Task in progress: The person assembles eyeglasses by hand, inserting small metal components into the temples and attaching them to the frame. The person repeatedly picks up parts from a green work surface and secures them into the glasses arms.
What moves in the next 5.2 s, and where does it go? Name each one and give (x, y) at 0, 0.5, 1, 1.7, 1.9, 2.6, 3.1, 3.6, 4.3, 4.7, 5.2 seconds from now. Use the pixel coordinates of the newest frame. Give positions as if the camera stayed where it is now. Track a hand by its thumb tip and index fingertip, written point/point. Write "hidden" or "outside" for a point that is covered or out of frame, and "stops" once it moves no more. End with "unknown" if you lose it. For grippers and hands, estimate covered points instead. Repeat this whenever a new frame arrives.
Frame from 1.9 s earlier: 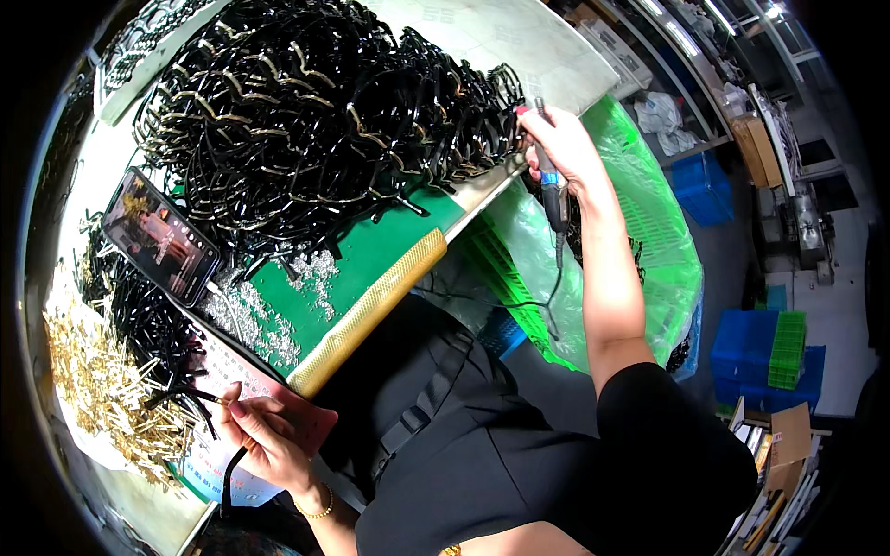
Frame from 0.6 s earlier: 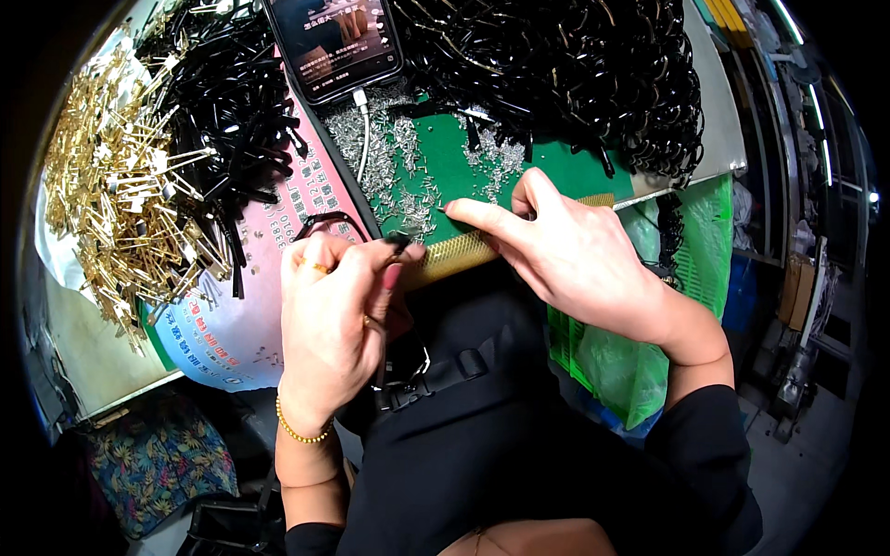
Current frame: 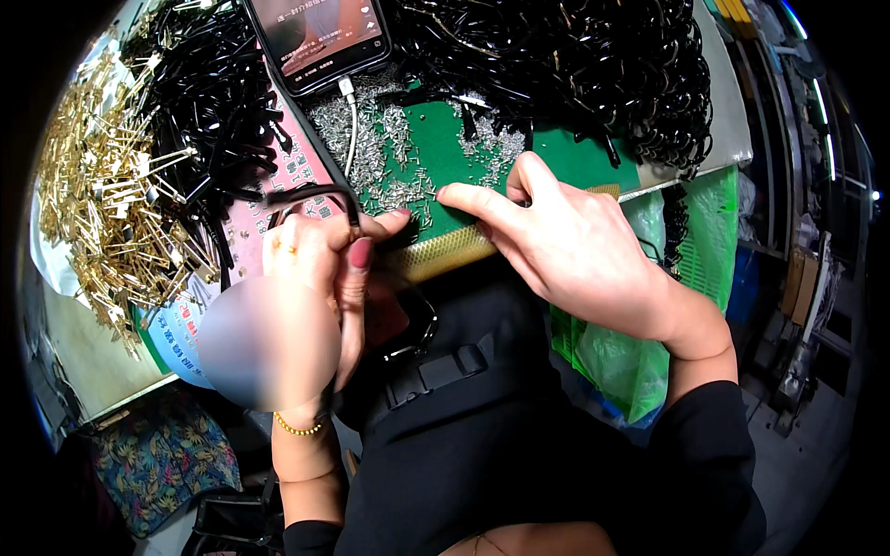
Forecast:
corded electric screwdriver: (526, 206) (497, 222) (465, 240) (456, 227) (453, 228) (580, 206) (443, 238) (436, 233) (513, 226) (502, 228) (505, 220)
black eyeglass frame: (375, 281) (369, 321) (367, 346) (369, 350) (367, 348) (367, 350) (367, 349) (370, 351) (317, 251) stops
black and gold temple arm: (320, 190) (215, 185) (254, 204) (272, 183) (278, 177) (274, 169) (274, 172) (274, 175) (177, 124) stops
black and gold temple arm: (336, 236) (272, 246) (299, 247) (346, 213) (360, 204) (337, 217) (304, 278) (335, 309) (153, 371) (130, 328) (224, 375)
left hand: (361, 239)/(360, 240) (287, 215)/(289, 197) (318, 237)/(324, 224) (326, 240)/(329, 228) (324, 238)/(322, 230) (332, 238)/(332, 237) (334, 252)/(336, 231) (330, 232)/(327, 228) (154, 254)/(130, 185) (183, 356)/(193, 303) (252, 326)/(251, 314)
right hand: (509, 231)/(458, 191) (511, 239)/(437, 197) (472, 270)/(388, 250) (461, 250)/(369, 239) (458, 252)/(368, 238) (422, 241)/(385, 214) (439, 253)/(389, 237) (423, 247)/(383, 227) (516, 252)/(452, 229) (505, 252)/(436, 233) (502, 246)/(422, 216)

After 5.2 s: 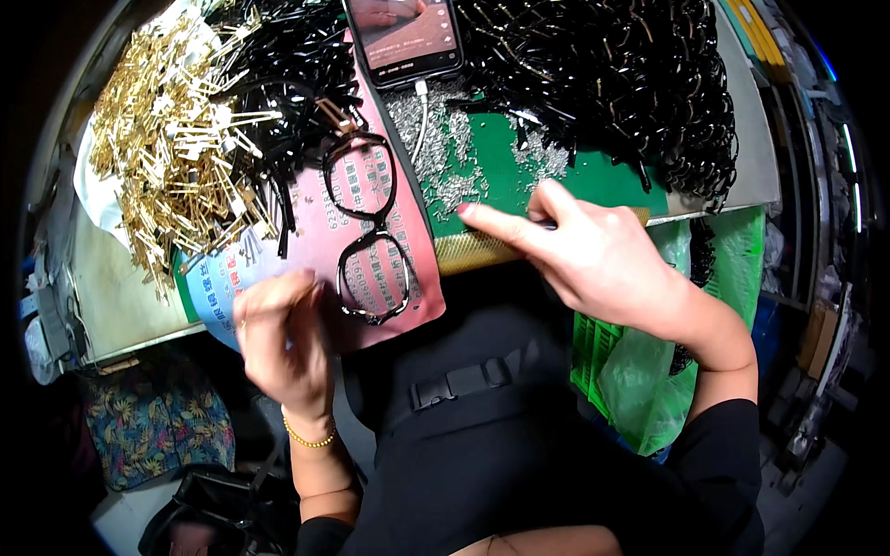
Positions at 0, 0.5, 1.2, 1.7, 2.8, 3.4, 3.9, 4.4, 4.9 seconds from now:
corded electric screwdriver: (547, 225) hidden hidden hidden (602, 231) (535, 161) (556, 121) (591, 220) (577, 217)
black eyeglass frame: (377, 224) (372, 177) (364, 175) (363, 177) (360, 172) (368, 161) (101, 323) (124, 326) (124, 326)
black and gold temple arm: (289, 89) (263, 57) (220, 70) (224, 80) (221, 87) (227, 50) (132, 191) (108, 261) (108, 261)
black and gold temple arm: (260, 321) (344, 372) (311, 326) (303, 356) (342, 370) (297, 315) (150, 317) (97, 315) (97, 315)
left hand: (297, 291)/(301, 276) (392, 297)/(377, 292) (381, 289)/(375, 284) (395, 293)/(381, 278) (370, 283)/(375, 277) (349, 297)/(346, 283) (87, 288)/(92, 300) (166, 278)/(159, 267) (158, 282)/(151, 272)
right hand: (541, 251)/(475, 212) (487, 290)/(424, 259) (473, 284)/(414, 258) (477, 284)/(417, 260) (464, 287)/(419, 255) (556, 171)/(552, 152) (559, 122)/(544, 98) (546, 229)/(558, 223) (536, 225)/(543, 216)

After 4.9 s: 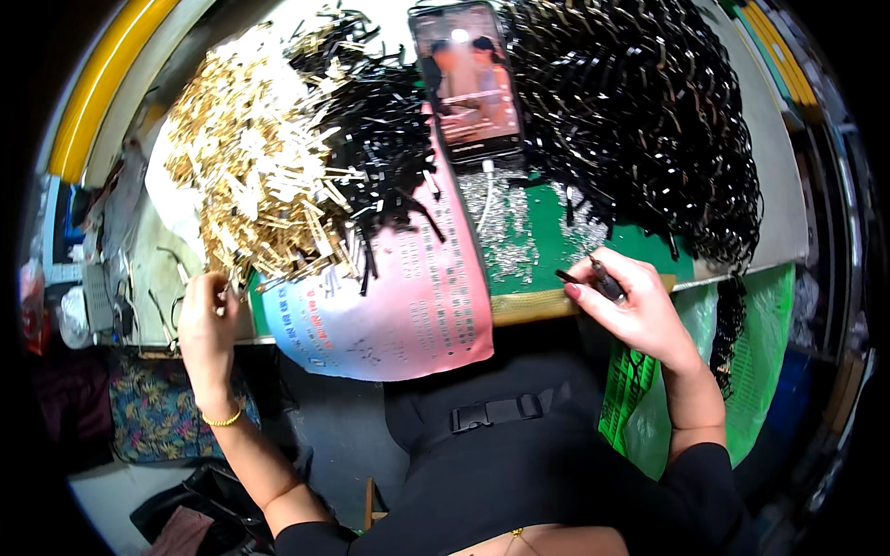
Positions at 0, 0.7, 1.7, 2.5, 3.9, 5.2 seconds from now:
corded electric screwdriver: (608, 284) (608, 307) (622, 299) hidden (637, 316) hidden
black plastic temple tip: (569, 278) (559, 301) hidden (491, 222) (577, 272) (564, 215)
gold metal temple piece: (229, 282) (453, 273) (485, 317) (474, 298) (532, 311) (541, 268)
left hand: (224, 291)/(219, 281) (445, 297)/(448, 269) (480, 340)/(488, 324) (478, 305)/(487, 290) (525, 327)/(532, 319) (541, 286)/(545, 259)
right hand: (573, 290)/(579, 281) (569, 318)/(549, 293) (602, 316)/(605, 287) (609, 305)/(578, 275) (587, 313)/(578, 257) (614, 292)/(590, 261)

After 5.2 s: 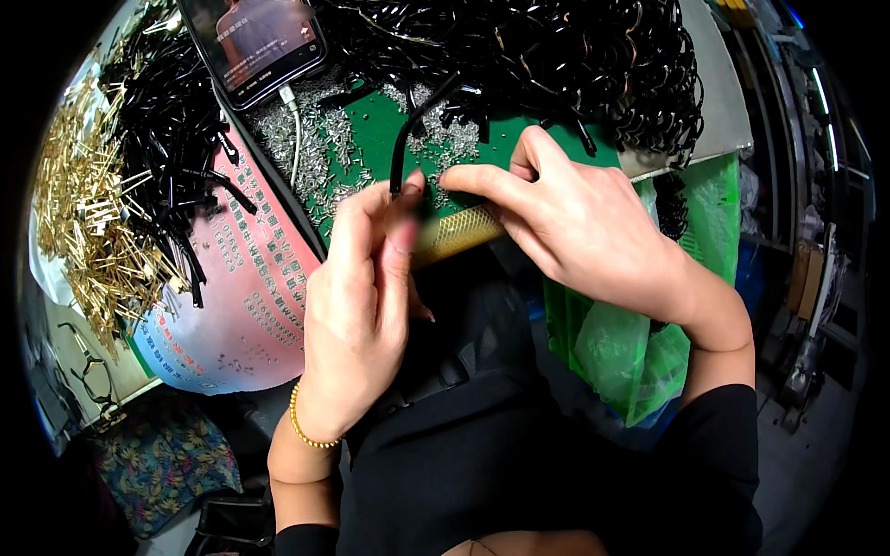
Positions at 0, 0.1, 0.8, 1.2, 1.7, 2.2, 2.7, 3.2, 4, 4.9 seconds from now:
corded electric screwdriver: hidden hidden hidden (466, 267) (496, 295) (254, 171) (255, 138) (267, 201) (520, 214) (491, 197)
black plastic temple tip: (410, 122) (411, 145) (352, 154) (347, 149) (391, 162) (164, 325) (185, 323) (195, 254) (443, 384) (406, 304)
gold metal temple piece: (394, 203) (388, 210) (357, 251) (330, 248) (360, 238) hidden hidden hidden hidden hidden
black plastic temple tip: hidden hidden hidden hidden hidden hidden (252, 188) (249, 177) (515, 179) (367, 118)
gold metal temple piece: hidden hidden hidden hidden hidden hidden (150, 302) (177, 200) (432, 272) (371, 205)
left hand: (397, 229)/(399, 189) (399, 255)/(396, 215) (363, 263)/(365, 228) (339, 263)/(347, 233) (358, 261)/(344, 226) (167, 320)/(156, 313) (160, 331)/(141, 302) (172, 227)/(198, 218) (424, 297)/(420, 283) (376, 229)/(375, 196)
right hand: (513, 211)/(466, 175) (513, 210)/(465, 181) (510, 207)/(461, 176) (427, 280)/(378, 233) (423, 287)/(411, 237) (281, 183)/(301, 169) (267, 160)/(289, 136) (305, 218)/(306, 182) (436, 221)/(465, 212) (506, 203)/(468, 163)

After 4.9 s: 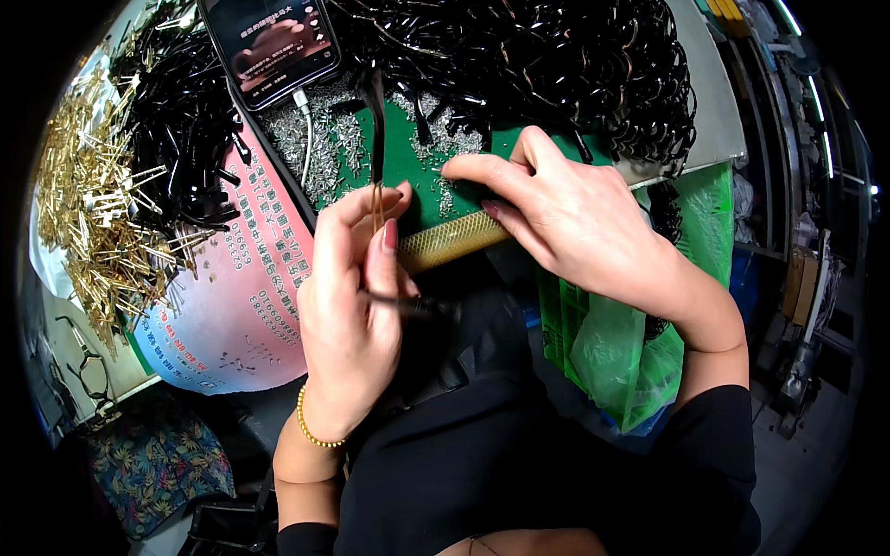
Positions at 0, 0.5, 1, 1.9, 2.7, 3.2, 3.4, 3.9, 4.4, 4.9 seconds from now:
corded electric screwdriver: (492, 203) (462, 190) (467, 190) (451, 259) (422, 254) (698, 213) (660, 231) (427, 331) (491, 196) (478, 187)
black eyeglass frame: hidden hidden hidden hidden hidden hidden (679, 134) (316, 305) (295, 286) (302, 278)
black plastic temple tip: (410, 304) (334, 375) (330, 363) (364, 344) (376, 342) (215, 364) (207, 370) (242, 383) (320, 201) (154, 369)
black plastic temple tip: (377, 125) (285, 194) (290, 178) (333, 160) (348, 184) (170, 216) (153, 227) (127, 246) (103, 267) (82, 289)
gold metal temple piece: (378, 208) (326, 261) (321, 255) (336, 240) (271, 248) (227, 254) (214, 261) (194, 261) (175, 262) (157, 262)
left hand: (383, 231)/(382, 200) (336, 266)/(341, 256) (325, 260)/(337, 241) (341, 262)/(342, 226) (337, 259)/(330, 220) (242, 273)/(257, 237) (233, 278)/(246, 241) (235, 286)/(232, 250) (318, 241)/(326, 217) (183, 263)/(197, 234)
right hand: (506, 210)/(471, 171) (492, 202)/(452, 170) (489, 204)/(450, 170) (405, 262)/(374, 220) (425, 284)/(408, 224) (685, 168)/(680, 174) (673, 160)/(674, 161) (376, 346)/(388, 341) (479, 222)/(426, 187) (480, 217)/(406, 178)

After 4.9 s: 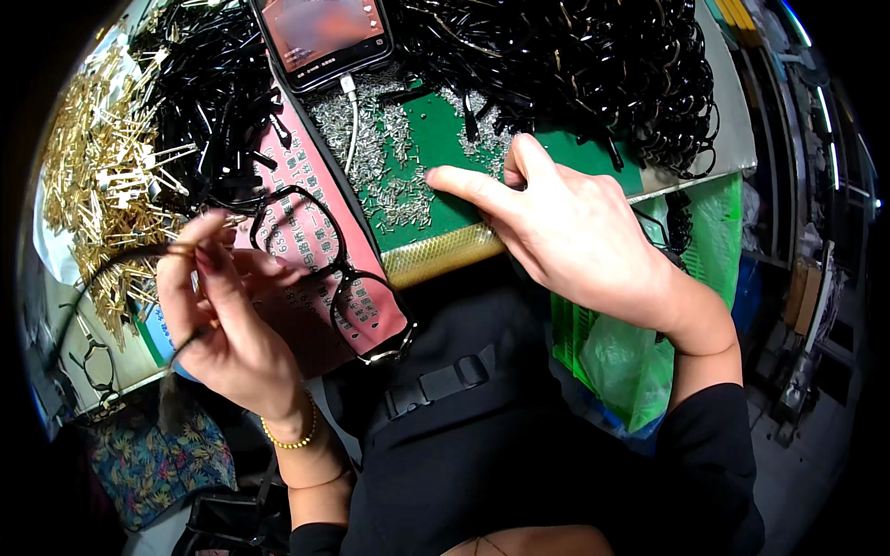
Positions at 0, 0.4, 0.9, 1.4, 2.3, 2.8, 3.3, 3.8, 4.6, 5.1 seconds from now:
corded electric screwdriver: (517, 186) (484, 243) (452, 241) (439, 233) (417, 221) (504, 222) (503, 218) (508, 215) (577, 231) (595, 228)
black eyeglass frame: (341, 270) (363, 350) (368, 345) (370, 340) (365, 304) (331, 239) (331, 239) (301, 191) (302, 183) (299, 181)
black plastic temple tip: (175, 364) (290, 249) (343, 237) (330, 225) (303, 196) (127, 260) (215, 350) (309, 414) (255, 391) (285, 411)
gold metal temple piece: hidden hidden hidden hidden hidden (202, 310) (274, 326) (343, 338) (326, 306) (325, 314)
black plastic temple tip: (95, 275) (226, 201) (256, 213) (252, 196) (228, 183) (152, 129) (152, 129) (130, 122) (116, 143) (117, 135)
gold metal temple piece: (181, 249) (303, 225) (324, 227) (320, 219) (278, 162) (255, 128) (255, 128) (225, 96) (220, 93) (214, 92)
left hand: (211, 250)/(227, 220) (305, 242)/(312, 223) (314, 243)/(325, 231) (317, 239)/(326, 226) (292, 204)/(300, 179) (155, 307)/(173, 232) (274, 345)/(264, 334) (348, 309)/(335, 317) (316, 298)/(315, 290) (327, 298)/(320, 299)
right hand: (517, 216)/(448, 174) (494, 271)/(390, 245) (473, 265)/(375, 254) (450, 256)/(361, 244) (448, 226)/(413, 193) (493, 245)/(436, 218) (505, 243)/(436, 209) (494, 251)/(414, 216) (442, 285)/(360, 272) (437, 280)/(356, 271)

